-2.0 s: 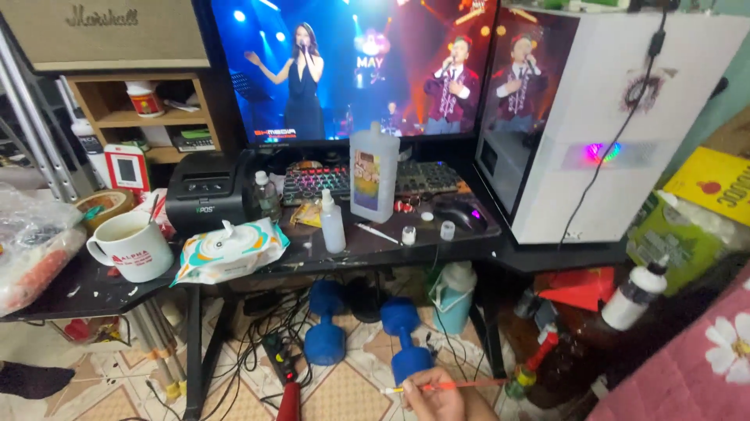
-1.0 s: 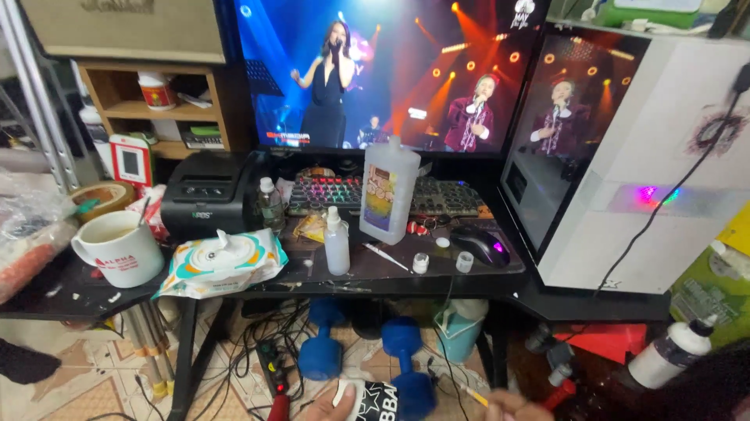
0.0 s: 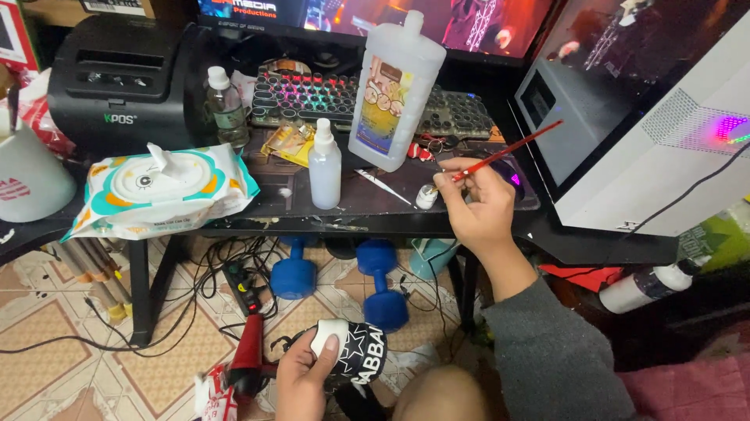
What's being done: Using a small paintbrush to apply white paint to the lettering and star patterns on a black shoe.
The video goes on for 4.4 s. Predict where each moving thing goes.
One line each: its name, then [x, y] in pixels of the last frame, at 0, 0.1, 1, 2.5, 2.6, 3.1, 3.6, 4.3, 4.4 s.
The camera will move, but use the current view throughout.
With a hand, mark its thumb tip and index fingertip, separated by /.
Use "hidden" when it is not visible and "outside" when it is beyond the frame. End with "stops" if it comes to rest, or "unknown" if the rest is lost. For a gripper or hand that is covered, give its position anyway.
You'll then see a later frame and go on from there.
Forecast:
small red paintbrush: [495, 158] [491, 156] [504, 157] [541, 159] [540, 156] [534, 162] [540, 195] [454, 326] [452, 326]
black star-patterned shoe: [352, 354] [353, 355] [351, 357] [356, 320] [352, 318] [356, 308] [353, 325] [340, 340] [339, 341]
left hand: [332, 344]/[341, 330] [332, 344]/[341, 331] [332, 346]/[340, 332] [359, 338]/[341, 309] [355, 337]/[334, 305] [365, 347]/[345, 308] [349, 352]/[331, 328] [326, 340]/[321, 313] [323, 340]/[319, 311]
right hand: [441, 179]/[444, 165] [439, 181]/[442, 166] [446, 176]/[455, 163] [473, 161]/[488, 151] [472, 161]/[488, 152] [467, 166]/[484, 155] [482, 181]/[500, 180] [422, 317]/[433, 316] [420, 319]/[432, 319]

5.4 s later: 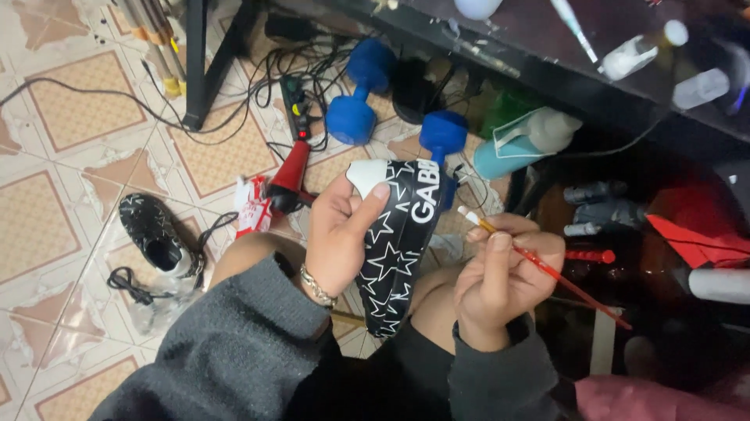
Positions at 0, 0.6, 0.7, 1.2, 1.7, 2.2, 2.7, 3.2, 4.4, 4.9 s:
small red paintbrush: [541, 265] [540, 262] [540, 264] [552, 256] [553, 263] [553, 265] [556, 264] [558, 266] stops
black star-patterned shoe: [396, 228] [398, 229] [403, 225] [418, 212] stops
left hand: [385, 181]/[385, 181] [386, 185]/[386, 184] [395, 189]/[393, 186] [406, 216]/[410, 175] [415, 214]/[405, 222] [418, 217]/[406, 224] [417, 217]/[405, 222] [418, 217]/[406, 223] [419, 216]/[407, 223] [407, 224]/[409, 192]

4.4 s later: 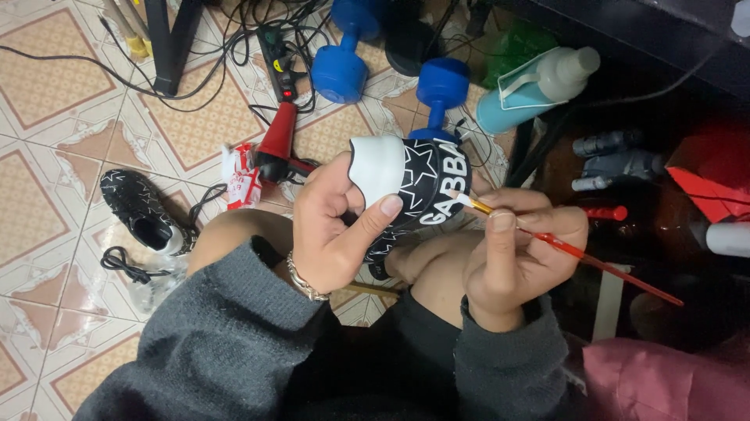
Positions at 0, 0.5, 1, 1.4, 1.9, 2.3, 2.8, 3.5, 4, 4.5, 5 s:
left hand: [400, 194]/[388, 202] [390, 202]/[391, 164] [388, 202]/[390, 165] [388, 202]/[389, 163] [389, 202]/[391, 163] [389, 203]/[390, 161] [401, 197]/[383, 205] [402, 201]/[385, 204] [402, 199]/[384, 205] [400, 201]/[388, 196] [401, 202]/[390, 193]
right hand: [503, 205]/[528, 221] [501, 204]/[527, 219] [508, 207]/[537, 217] [515, 207]/[542, 216] [509, 206]/[539, 217] [503, 206]/[531, 221] [511, 207]/[535, 220] [511, 201]/[534, 214] [508, 205]/[533, 217] [516, 204]/[537, 218] [508, 202]/[528, 211]

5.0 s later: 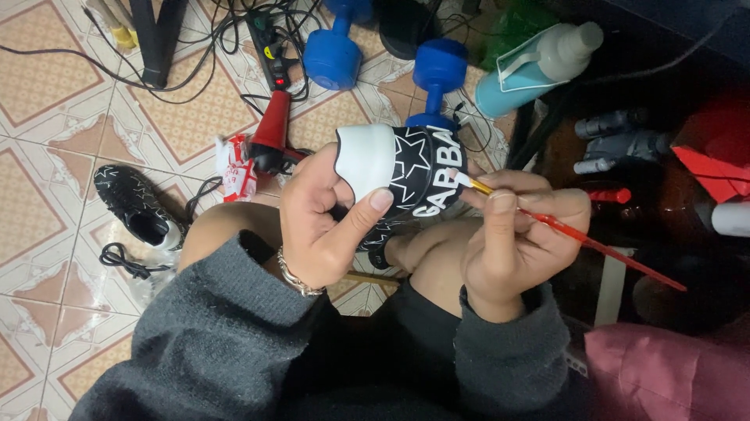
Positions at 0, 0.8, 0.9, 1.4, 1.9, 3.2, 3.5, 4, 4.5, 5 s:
left hand: [393, 194]/[381, 185] [394, 190]/[377, 199] [394, 191]/[378, 198] [381, 196]/[382, 160] [380, 198]/[379, 158] [375, 198]/[373, 152] stops
right hand: [504, 191]/[525, 200] [512, 195]/[538, 205] [512, 195]/[539, 203] [507, 196]/[510, 199] [503, 195]/[530, 198] [511, 195]/[538, 193] [510, 197]/[538, 192] [509, 198]/[538, 194] [508, 203]/[538, 199] [489, 204]/[523, 207]

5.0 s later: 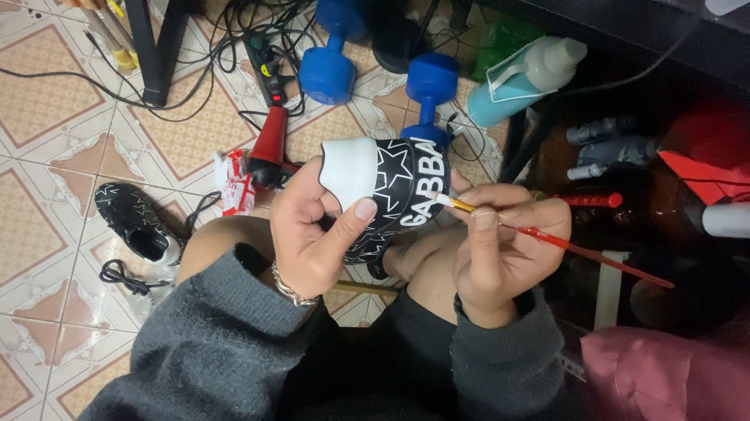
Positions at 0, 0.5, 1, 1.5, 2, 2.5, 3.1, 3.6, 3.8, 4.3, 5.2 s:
small red paintbrush: [553, 241] [563, 237] [564, 235] [562, 235] [564, 235] [564, 236] [567, 238] [558, 241] [557, 241] [564, 231] outside
black star-patterned shoe: [384, 191] [385, 191] [386, 192] [386, 193] [387, 194] [387, 194] [387, 194] [387, 194] [386, 195] [380, 190] [351, 195]
left hand: [366, 206]/[363, 165] [366, 206]/[362, 163] [366, 207]/[363, 162] [366, 208]/[364, 163] [367, 209]/[365, 164] [368, 210]/[366, 165] [368, 210]/[366, 164] [367, 208]/[367, 164] [367, 208]/[367, 165] [361, 202]/[359, 160] [330, 184]/[330, 146]
right hand: [480, 213]/[513, 215] [500, 211]/[530, 205] [502, 209]/[529, 206] [503, 210]/[530, 206] [504, 207]/[531, 202] [503, 206]/[529, 202] [506, 211]/[534, 205] [485, 208]/[514, 212] [487, 210]/[515, 213] [518, 201]/[536, 201] outside

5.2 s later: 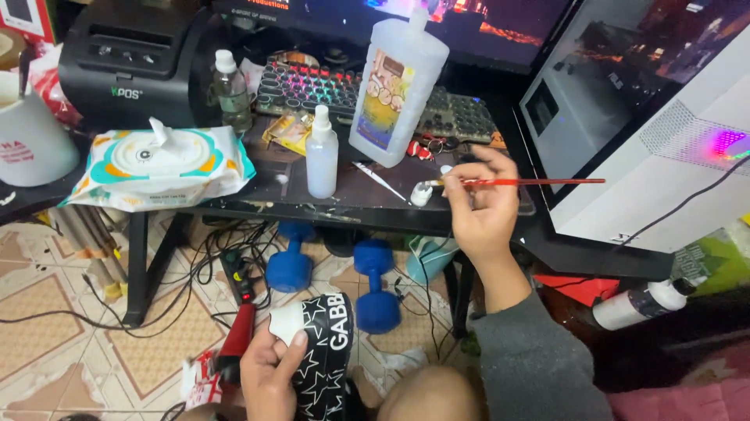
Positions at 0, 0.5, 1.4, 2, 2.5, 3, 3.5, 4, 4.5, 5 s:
small red paintbrush: [513, 182] [492, 178] [509, 172] [542, 187] [443, 335] [422, 338] [423, 337] [424, 335] [423, 335] [430, 334]
black star-patterned shoe: [319, 349] [322, 353] [326, 353] [328, 353] [325, 346] [328, 344] [326, 338] stops
left hand: [300, 342]/[298, 312] [305, 348]/[304, 319] [306, 348]/[306, 319] [308, 339]/[309, 319] [309, 322]/[310, 308] [314, 314]/[314, 313] [313, 312]/[313, 312] stops
right hand: [450, 184]/[476, 153] [436, 188]/[448, 155] [443, 183]/[461, 176] [484, 176]/[507, 180] [406, 321]/[420, 322] [376, 321]/[395, 331] [376, 319]/[395, 330] [379, 317]/[397, 328] [377, 317]/[396, 327] [387, 316]/[406, 325]

